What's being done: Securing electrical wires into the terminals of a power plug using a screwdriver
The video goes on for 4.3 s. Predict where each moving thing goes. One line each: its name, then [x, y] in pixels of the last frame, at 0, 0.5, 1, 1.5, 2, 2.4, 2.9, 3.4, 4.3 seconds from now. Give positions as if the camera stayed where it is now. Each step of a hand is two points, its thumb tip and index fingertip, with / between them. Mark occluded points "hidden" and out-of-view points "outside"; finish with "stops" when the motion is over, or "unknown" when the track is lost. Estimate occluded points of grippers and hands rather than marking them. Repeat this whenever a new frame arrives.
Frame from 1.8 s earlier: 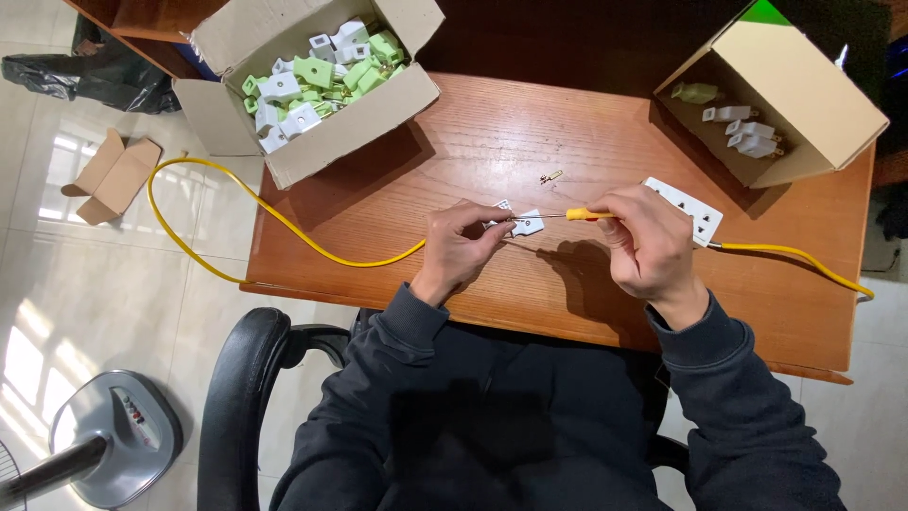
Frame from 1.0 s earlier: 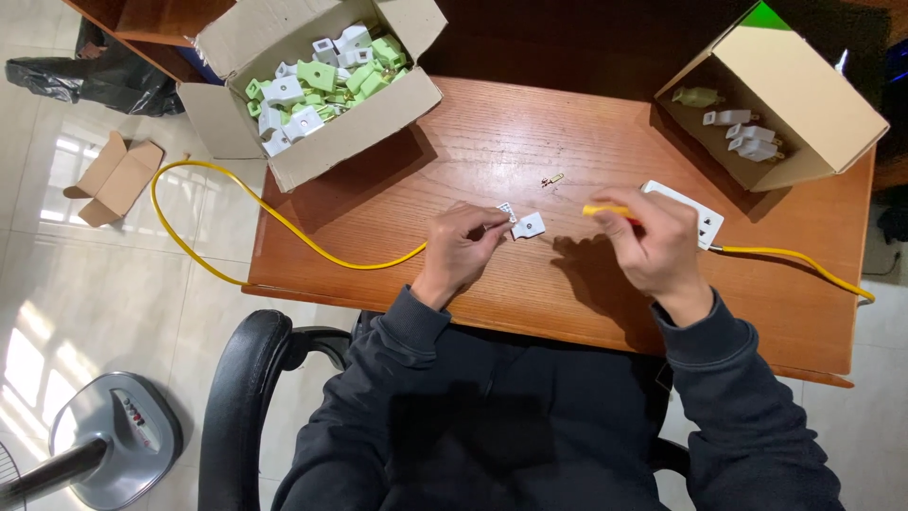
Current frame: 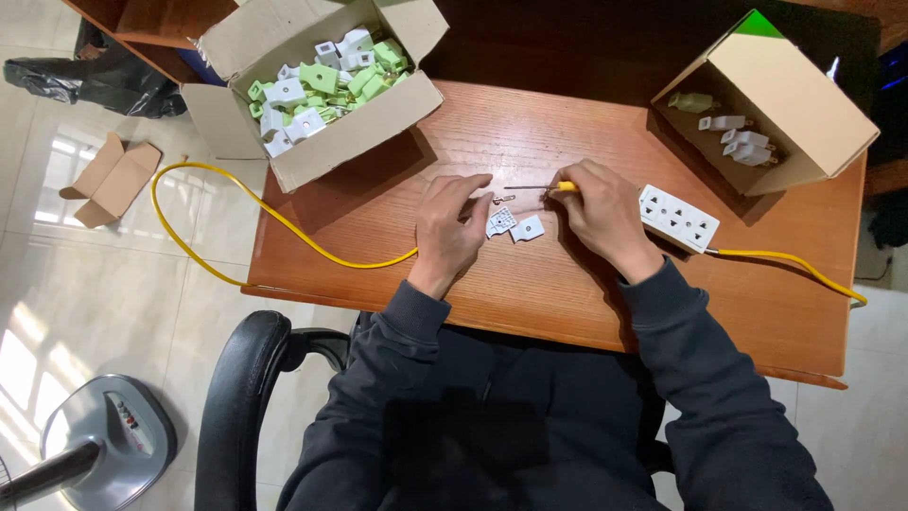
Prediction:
yellow and red screwdriver: [560, 186] [545, 210] [545, 220] [579, 207] [575, 212] [575, 213] [577, 214] [578, 214] [572, 219]
brass plug pin: [546, 194] [519, 211] [511, 210] [505, 208] stops
left hand: [489, 194]/[491, 179] [530, 218]/[521, 201] [512, 214]/[513, 198] [504, 209]/[507, 194] stops
right hand: [555, 195]/[557, 188] [520, 212]/[523, 208] [555, 212]/[530, 208] [582, 207]/[579, 204] [582, 218]/[580, 206] [584, 218]/[579, 204] [582, 219]/[578, 206] [583, 221]/[580, 207] [578, 227]/[576, 214]

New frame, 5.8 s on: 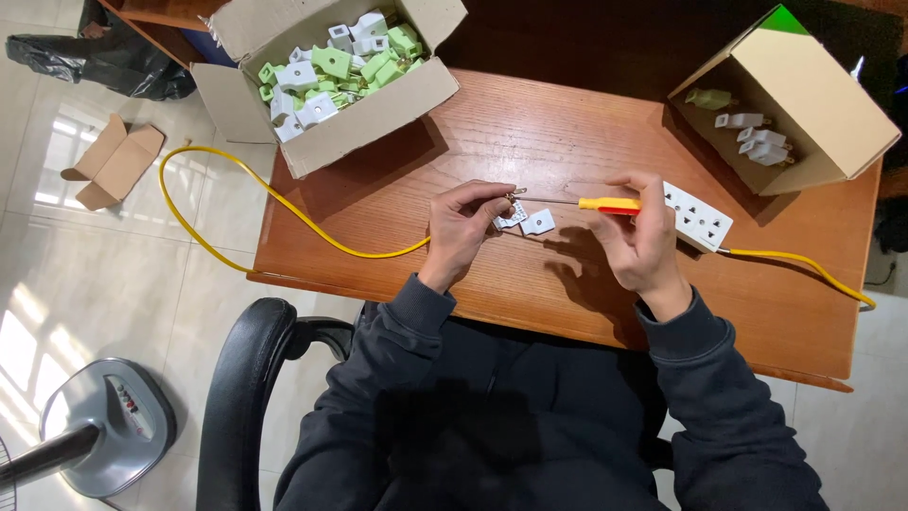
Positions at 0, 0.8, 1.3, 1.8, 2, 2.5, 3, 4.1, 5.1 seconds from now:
yellow and red screwdriver: [583, 203] [585, 205] [596, 187] [553, 165] stops
brass plug pin: [511, 197] [510, 197] [508, 194] [521, 205] [524, 207] [527, 213] stops
left hand: [510, 199]/[511, 185] [510, 200]/[513, 187] [507, 195]/[504, 178] [522, 210]/[518, 197] [527, 217]/[523, 207] [504, 209]/[506, 197] [511, 227]/[510, 214] [505, 219]/[509, 213] [504, 222]/[513, 202]
right hand: [589, 216]/[610, 187] [585, 215]/[608, 190] [593, 189]/[612, 188] [555, 208]/[560, 194] [528, 208]/[526, 198] [544, 213]/[536, 219] [540, 207]/[536, 209] stops

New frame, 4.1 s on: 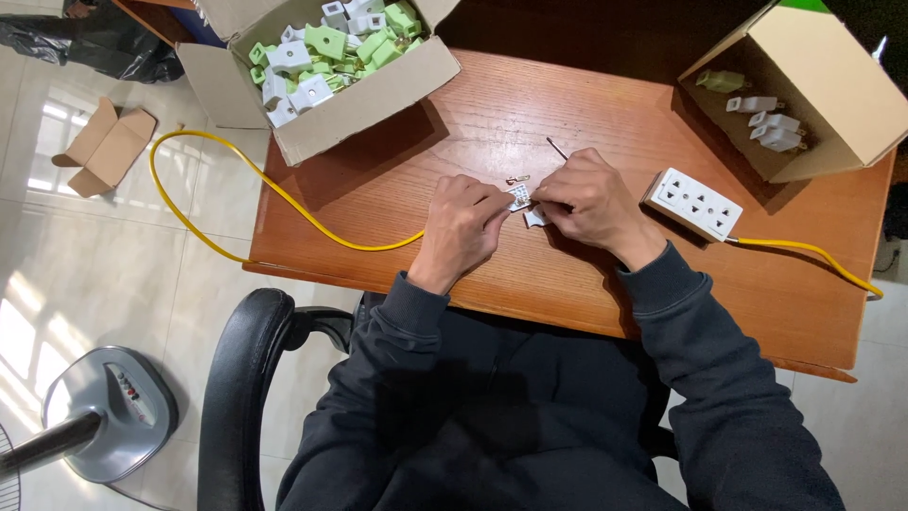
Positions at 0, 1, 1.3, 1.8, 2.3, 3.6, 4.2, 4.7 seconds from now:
left hand: [506, 209]/[511, 203] [505, 212]/[515, 191] [504, 208]/[519, 208] [503, 215]/[518, 212] [507, 211]/[506, 200] [508, 211]/[506, 200] [504, 210]/[518, 191] [506, 216]/[514, 177]
right hand: [542, 197]/[541, 204] [543, 196]/[541, 206] [540, 198]/[542, 205] [537, 179]/[535, 178] [522, 179]/[528, 171] [537, 184]/[536, 191] [562, 176]/[561, 160] [550, 235]/[551, 210]

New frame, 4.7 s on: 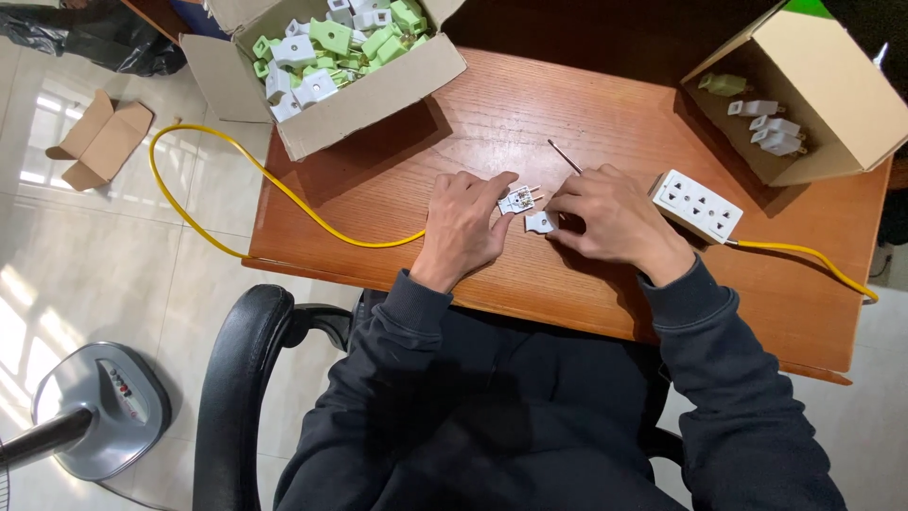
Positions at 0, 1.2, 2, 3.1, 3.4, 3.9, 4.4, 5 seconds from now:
white plug base shell: [516, 200] [507, 204] [514, 205] [468, 238] [482, 228] [499, 215] [528, 202] [528, 197]
white plug cover shell: [539, 223] [509, 200] [514, 201] [468, 235] [483, 225] [499, 213] [529, 200] [529, 195]
brass plug pin: [531, 190] hidden hidden [467, 216] [480, 208] [496, 198] [526, 185] [526, 179]
brass plug pin: [535, 199] hidden hidden [478, 217] [489, 209] [508, 198] [537, 185] [538, 180]
left hand: [508, 217]/[517, 177] [504, 218]/[511, 187] [513, 219]/[512, 189] [473, 243]/[470, 233] [487, 236]/[480, 218] [508, 231]/[497, 198] [538, 217]/[524, 198] [537, 217]/[525, 197]
right hand: [551, 236]/[552, 211] [525, 209]/[531, 193] [523, 219]/[524, 198] [551, 200]/[556, 189] [495, 209]/[502, 199] [511, 208]/[519, 207] [543, 194]/[529, 197] [533, 202]/[534, 193]

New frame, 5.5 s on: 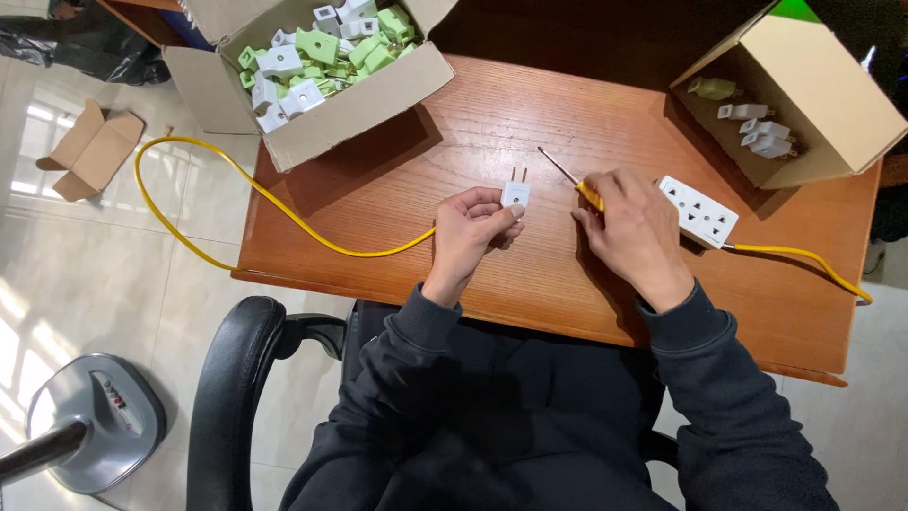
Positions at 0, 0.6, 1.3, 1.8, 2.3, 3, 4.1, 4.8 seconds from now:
yellow and red screwdriver: [582, 187] [568, 214] [573, 222] stops
right hand: [576, 214]/[589, 186] [588, 232]/[591, 219] [579, 237]/[610, 220] [573, 244]/[610, 224] [567, 251]/[607, 213] [571, 253]/[607, 216] [578, 237]/[607, 222] [577, 238]/[610, 241]

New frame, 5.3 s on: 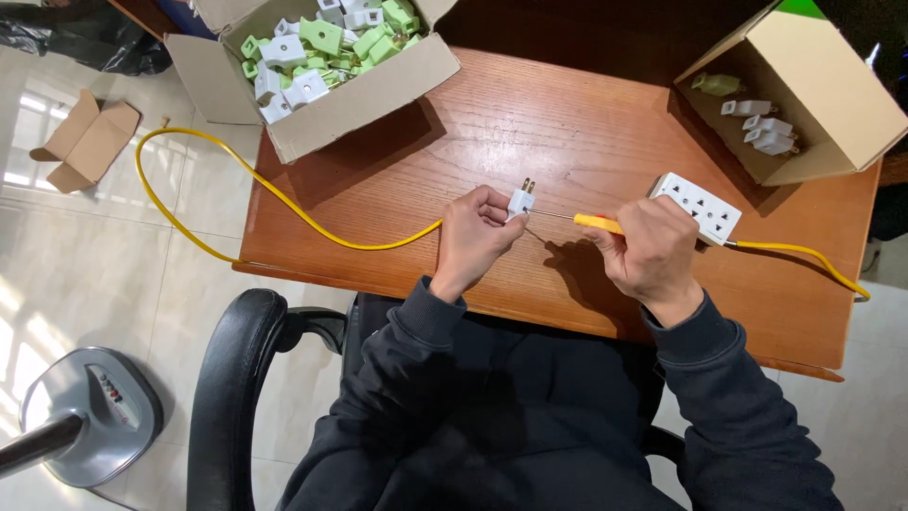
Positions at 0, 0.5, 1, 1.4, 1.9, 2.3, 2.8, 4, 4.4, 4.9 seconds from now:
yellow and red screwdriver: [579, 219] [582, 217] [592, 214] [562, 207] stops
white plug base shell: [521, 203] [521, 204] [513, 199] [527, 200] [553, 220] [700, 103] [716, 87] stops
white plug cover shell: [521, 203] [521, 204] [513, 199] [527, 199] [553, 217] [700, 102] [716, 85] stops
brass plug pin: [525, 185] [526, 185] [519, 179] [546, 187] hidden hidden hidden hidden hidden hidden
left hand: [525, 222]/[515, 211] [523, 221]/[515, 211] [516, 216]/[508, 203] [526, 214]/[524, 189] [545, 235]/[545, 212] [542, 231]/[543, 217] [541, 232]/[544, 218] [380, 65]/[371, 38] [333, 24]/[358, 30] [368, 23]/[362, 27]
right hand: [585, 230]/[610, 223] [584, 229]/[618, 226] [599, 219]/[629, 231] [567, 219]/[590, 214] [571, 215]/[568, 208] [718, 97]/[719, 99] [755, 110]/[734, 109] [589, 239]/[576, 204] [556, 241]/[553, 211] [556, 238]/[552, 211]

